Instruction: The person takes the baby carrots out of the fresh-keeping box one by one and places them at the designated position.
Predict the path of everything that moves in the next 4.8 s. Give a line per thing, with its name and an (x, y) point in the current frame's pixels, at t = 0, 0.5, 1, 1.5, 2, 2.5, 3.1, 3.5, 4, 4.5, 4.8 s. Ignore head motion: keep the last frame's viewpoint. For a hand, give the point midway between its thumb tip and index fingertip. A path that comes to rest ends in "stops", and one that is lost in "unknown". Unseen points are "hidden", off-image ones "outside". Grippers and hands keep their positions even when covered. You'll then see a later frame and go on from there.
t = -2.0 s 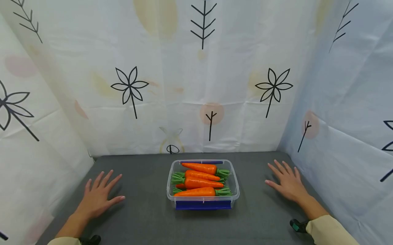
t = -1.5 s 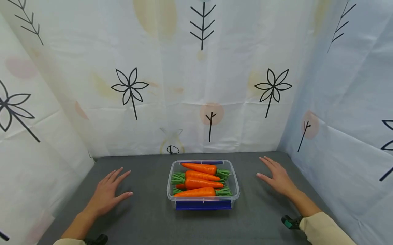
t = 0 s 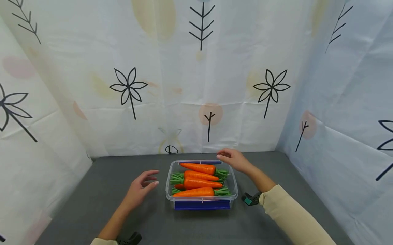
orange carrot with green top: (201, 168) (201, 168) (200, 168) (200, 166) (205, 152) (223, 142) (234, 154) (237, 162) (239, 165) stops
left hand: (156, 178) (165, 181) (168, 184) stops
right hand: (216, 156) (206, 165) (204, 169) (205, 167) (211, 154) (227, 146) (238, 158) (241, 165) (243, 168) stops

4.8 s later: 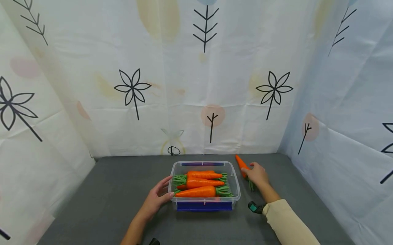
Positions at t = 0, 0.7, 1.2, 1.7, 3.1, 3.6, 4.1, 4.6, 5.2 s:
orange carrot with green top: (201, 175) (201, 175) (201, 175) (201, 175) (206, 167) (216, 159) (234, 156) (250, 160) (253, 165)
right hand: (247, 168) (236, 150) (214, 153) (203, 165) (205, 165) (218, 159) (236, 157) (252, 161) (256, 167)

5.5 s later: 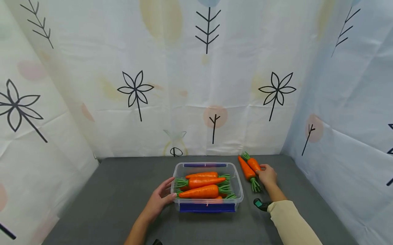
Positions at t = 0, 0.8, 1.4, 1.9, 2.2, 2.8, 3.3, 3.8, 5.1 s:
orange carrot with green top: (204, 182) (204, 182) (204, 182) (204, 182) (204, 182) (202, 183) (206, 178) (219, 170) (262, 162)
right hand: (259, 170) (254, 159) (229, 152) (209, 162) (203, 172) (199, 179) (204, 177) (219, 170) (264, 163)

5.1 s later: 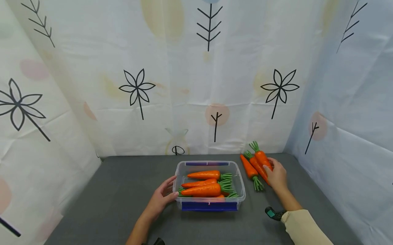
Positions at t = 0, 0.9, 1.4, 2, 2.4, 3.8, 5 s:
orange carrot with green top: (204, 191) (204, 191) (204, 191) (204, 191) (204, 191) (204, 191) (207, 174)
right hand: (267, 162) (271, 167) (269, 169) (263, 156) (250, 147) (204, 185) (210, 177)

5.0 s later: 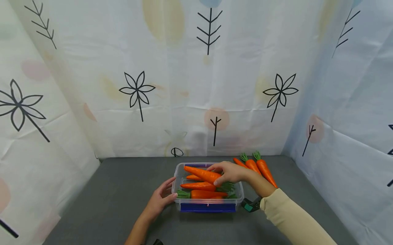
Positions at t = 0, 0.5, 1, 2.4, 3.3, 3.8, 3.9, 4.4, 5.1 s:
orange carrot with green top: (206, 176) (218, 161) (237, 156) (274, 165) (274, 170) stops
right hand: (209, 178) (221, 164) (239, 160) (278, 170) (280, 172) (276, 161) (273, 160) (260, 163) (238, 174)

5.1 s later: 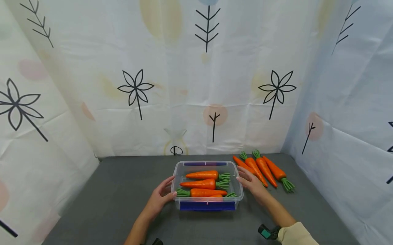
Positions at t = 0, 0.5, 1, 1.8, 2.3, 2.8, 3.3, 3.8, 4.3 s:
orange carrot with green top: (201, 184) (201, 184) (201, 184) (201, 184) (201, 184) (204, 184) (205, 179) (198, 174) (186, 166)
left hand: (174, 185) (174, 183) (183, 171) (205, 176) (205, 183) (206, 184) (206, 181) (198, 175) (185, 167)

